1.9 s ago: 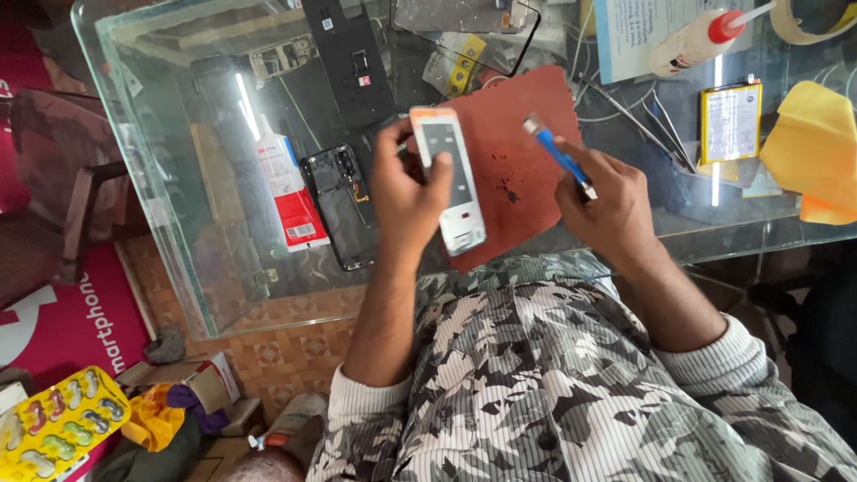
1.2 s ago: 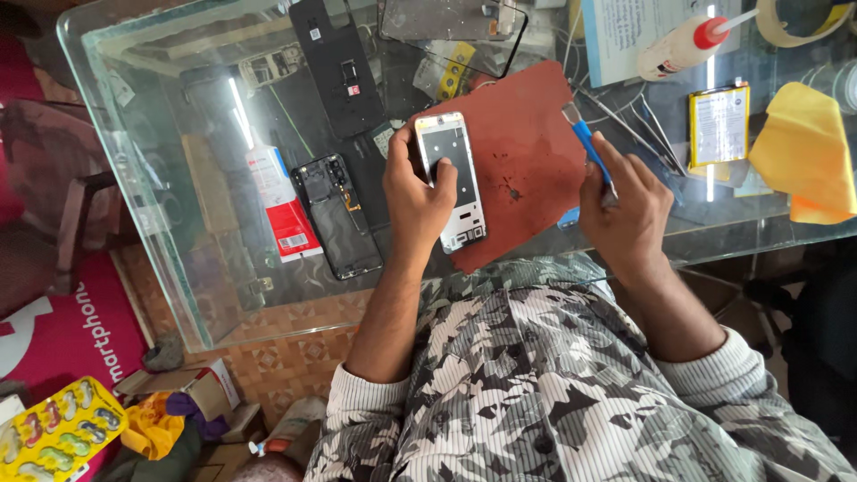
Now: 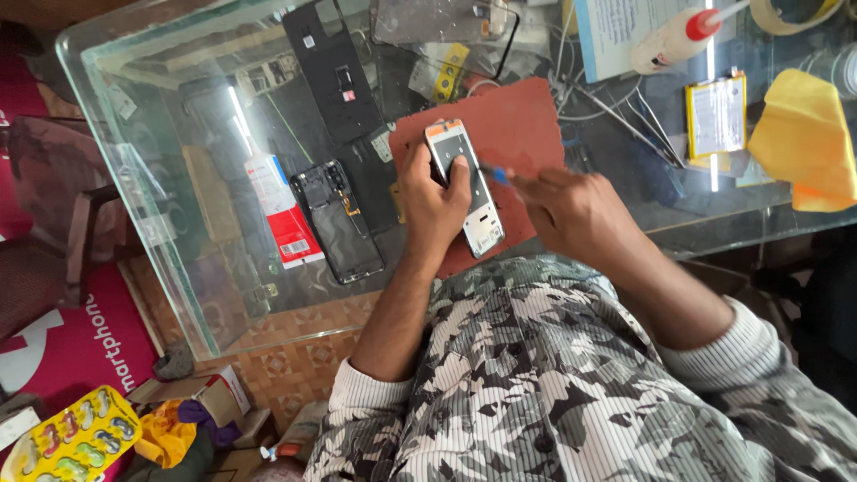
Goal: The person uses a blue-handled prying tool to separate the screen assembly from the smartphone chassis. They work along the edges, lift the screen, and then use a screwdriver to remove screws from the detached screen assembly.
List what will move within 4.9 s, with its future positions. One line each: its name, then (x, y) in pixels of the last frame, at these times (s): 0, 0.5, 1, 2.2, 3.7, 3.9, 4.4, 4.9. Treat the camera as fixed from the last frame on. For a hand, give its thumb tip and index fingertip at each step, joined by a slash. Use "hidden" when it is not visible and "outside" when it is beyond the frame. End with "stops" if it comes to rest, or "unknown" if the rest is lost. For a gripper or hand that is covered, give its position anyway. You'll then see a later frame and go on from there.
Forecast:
white smartphone chassis: (465, 189) (458, 176) (452, 174) (463, 179) (447, 188) (448, 189) (458, 174) (459, 176)
blue-handled prying tool: (517, 185) (561, 243) (530, 247) (499, 146) (525, 254) (486, 310) (478, 144) (516, 195)
left hand: (458, 156)/(448, 129) (453, 146)/(443, 122) (445, 145)/(433, 116) (456, 148)/(446, 123) (439, 165)/(420, 133) (439, 161)/(421, 131) (454, 133)/(443, 120) (451, 141)/(443, 132)
right hand: (530, 199)/(507, 174) (568, 250)/(549, 223) (537, 273)/(526, 238) (509, 163)/(489, 131) (526, 290)/(518, 261) (499, 310)/(481, 276) (477, 152)/(458, 114) (519, 210)/(501, 175)

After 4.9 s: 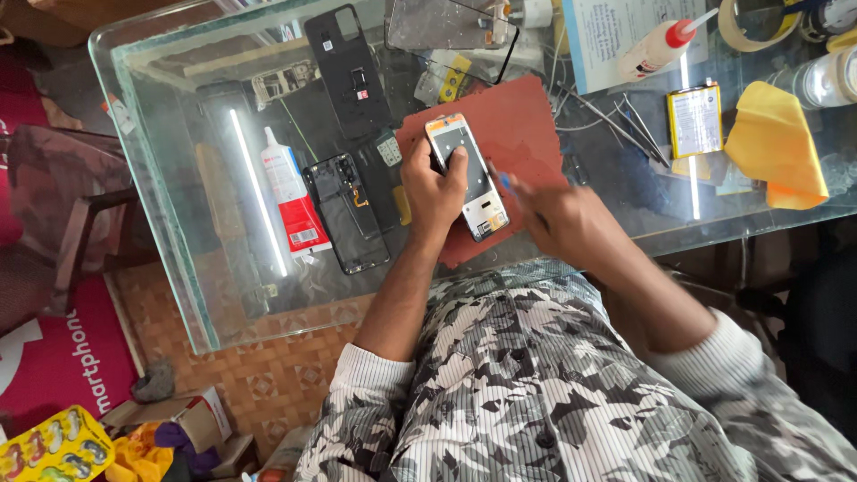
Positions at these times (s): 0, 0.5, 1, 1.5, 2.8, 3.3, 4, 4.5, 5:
white smartphone chassis: (467, 178) (452, 189) (456, 193) (460, 175) (471, 198) (465, 188) (472, 191) stops
blue-handled prying tool: (522, 197) (517, 239) (507, 191) (477, 137) (501, 171) (550, 282) (536, 257) (504, 156) (516, 199)
left hand: (462, 144)/(453, 135) (451, 158)/(440, 149) (468, 148)/(460, 132) (463, 141)/(450, 127) (485, 152)/(474, 129) (466, 156)/(456, 143) (467, 161)/(454, 133) (477, 148)/(467, 142) (472, 155)/(463, 148)
right hand: (525, 212)/(508, 177) (517, 257)/(505, 235) (506, 211)/(500, 169) (486, 162)/(475, 119) (494, 182)/(492, 137) (552, 291)/(537, 256) (536, 272)/(529, 234) (499, 165)/(491, 132) (515, 213)/(506, 176)

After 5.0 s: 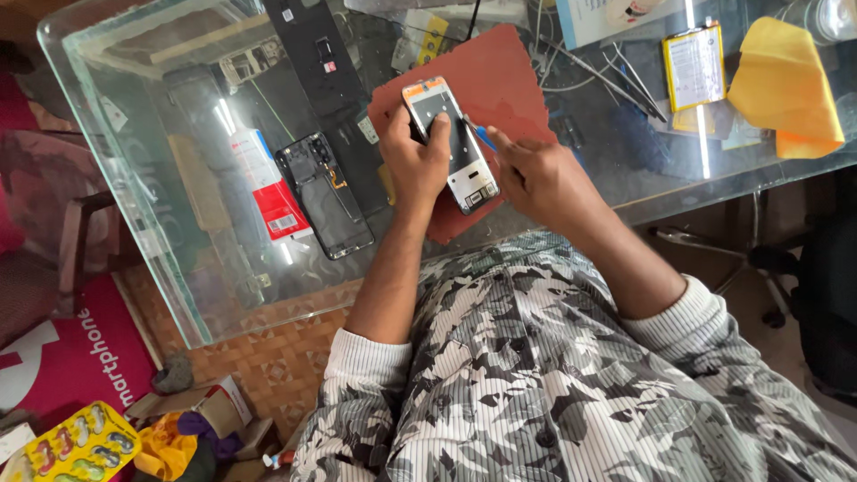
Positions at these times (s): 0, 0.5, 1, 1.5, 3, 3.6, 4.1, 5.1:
white smartphone chassis: (450, 145) (445, 156) (450, 163) (427, 173) (425, 172) (425, 171) (423, 173) (426, 136)
blue-handled prying tool: (497, 150) (524, 225) (532, 231) (521, 178) (506, 172) (505, 167) (513, 191) (575, 152)
left hand: (446, 105)/(436, 97) (435, 140)/(410, 107) (443, 154)/(415, 121) (420, 160)/(376, 173) (415, 160)/(371, 165) (414, 159)/(370, 166) (414, 160)/(370, 169) (418, 162)/(345, 139)
right hand: (497, 166)/(483, 125) (531, 238)/(520, 207) (535, 246)/(528, 207) (527, 199)/(521, 160) (514, 211)/(511, 163) (514, 201)/(510, 154) (528, 210)/(517, 175) (578, 172)/(577, 128)

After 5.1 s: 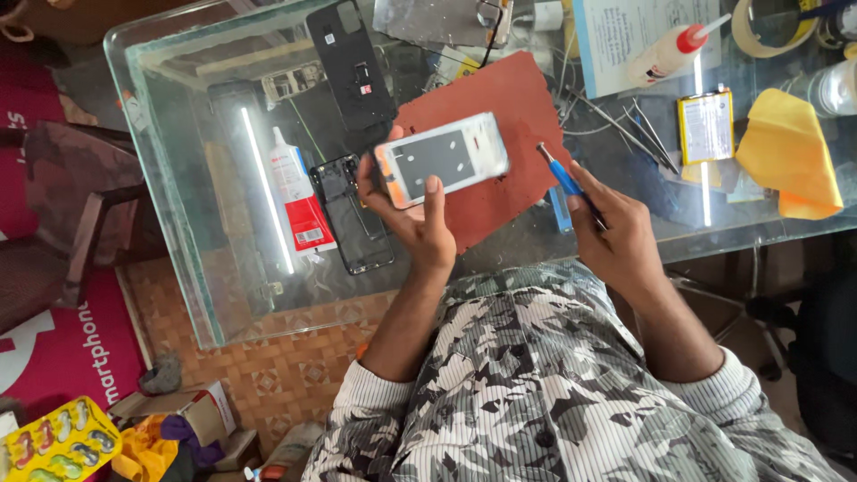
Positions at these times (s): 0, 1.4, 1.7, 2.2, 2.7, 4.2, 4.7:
white smartphone chassis: (442, 159) (471, 162) (469, 165) (473, 167) (495, 132) (520, 147) (520, 147)
blue-handled prying tool: (570, 185) (525, 188) (548, 225) (575, 208) (617, 153) stops
dark phone frame with camera cover: (352, 214) (352, 214) (352, 214) (352, 214) (352, 214) (404, 181) (440, 192)
left hand: (433, 181)/(371, 157) (475, 174)/(462, 166) (475, 177)/(464, 167) (478, 175)/(470, 158) (514, 120)/(480, 65) (395, 221)/(374, 193) (393, 215)/(424, 185)
right hand: (572, 201)/(573, 163) (534, 208)/(523, 175) (555, 253)/(543, 228) (575, 231)/(570, 213) (648, 153)/(665, 123) (646, 199)/(665, 171) (628, 181)/(675, 136)

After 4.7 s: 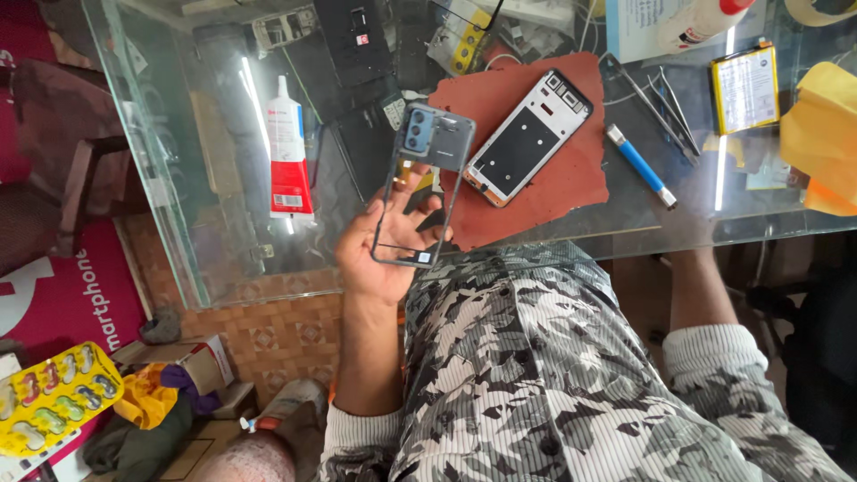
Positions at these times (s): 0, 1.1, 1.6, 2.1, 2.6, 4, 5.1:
dark phone frame with camera cover: (422, 186) (413, 173) (417, 190) (444, 230) (446, 235) (468, 228) (502, 128)
dark blue electric screwdriver: hidden (724, 349) (572, 217) (615, 217) (625, 217) (612, 219) (608, 135)
left hand: (370, 206)/(407, 173) (459, 128)/(390, 79) (441, 142)/(428, 109) (480, 183)/(475, 168) (482, 193)/(479, 175) (503, 198)/(503, 184) (423, 173)/(449, 77)
right hand: (640, 175)/(699, 129) (716, 343)/(690, 320) (558, 234)/(565, 176) (603, 233)/(606, 174) (611, 233)/(615, 175) (603, 240)/(603, 182) (577, 125)/(593, 95)

